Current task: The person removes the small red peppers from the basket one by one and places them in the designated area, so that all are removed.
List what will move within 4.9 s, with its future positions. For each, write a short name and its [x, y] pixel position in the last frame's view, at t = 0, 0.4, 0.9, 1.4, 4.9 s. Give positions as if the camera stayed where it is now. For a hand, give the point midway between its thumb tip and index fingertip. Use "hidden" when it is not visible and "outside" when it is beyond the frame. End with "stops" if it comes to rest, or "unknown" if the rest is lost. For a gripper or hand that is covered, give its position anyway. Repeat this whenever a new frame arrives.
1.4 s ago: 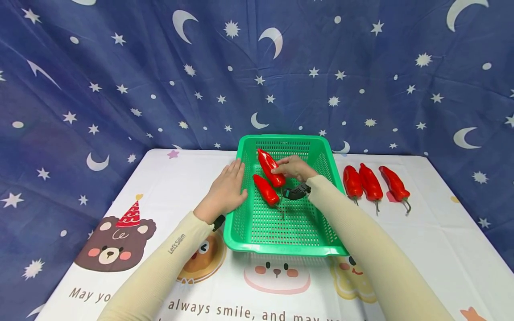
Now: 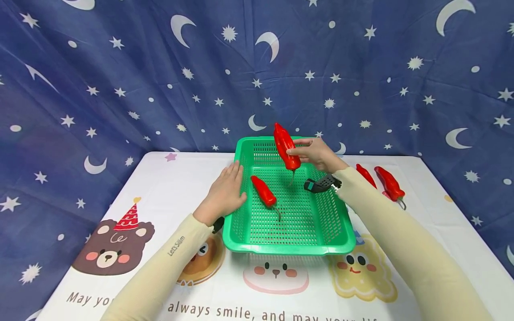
red pepper: [286, 147] [296, 144] [319, 142] [348, 145] [406, 184]
right hand: [287, 147] [297, 144] [320, 142] [349, 146] [413, 185]

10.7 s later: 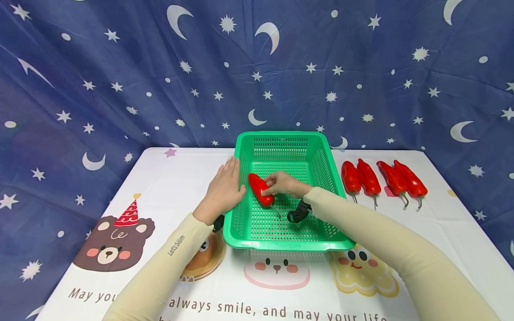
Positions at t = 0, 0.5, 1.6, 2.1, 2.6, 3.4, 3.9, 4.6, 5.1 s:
red pepper: [260, 190] [259, 192] [256, 179] [264, 160] [272, 151] [331, 144] [365, 150] [393, 172] [395, 186]
right hand: [261, 188] [260, 190] [259, 179] [267, 163] [274, 155] [336, 148] [368, 156] [394, 174] [399, 188]

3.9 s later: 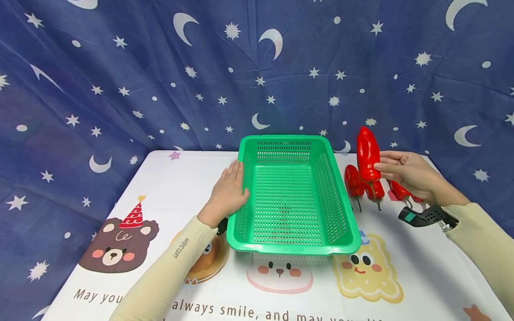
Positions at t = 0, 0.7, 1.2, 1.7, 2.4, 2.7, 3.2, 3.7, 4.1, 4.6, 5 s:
red pepper: [368, 154] [396, 175] [398, 189] [396, 196] [395, 200] [394, 200] [394, 201] stops
right hand: [371, 160] [397, 178] [402, 192] [401, 198] [400, 200] [399, 201] [403, 203] [405, 206] [405, 201] [411, 204] [413, 201]

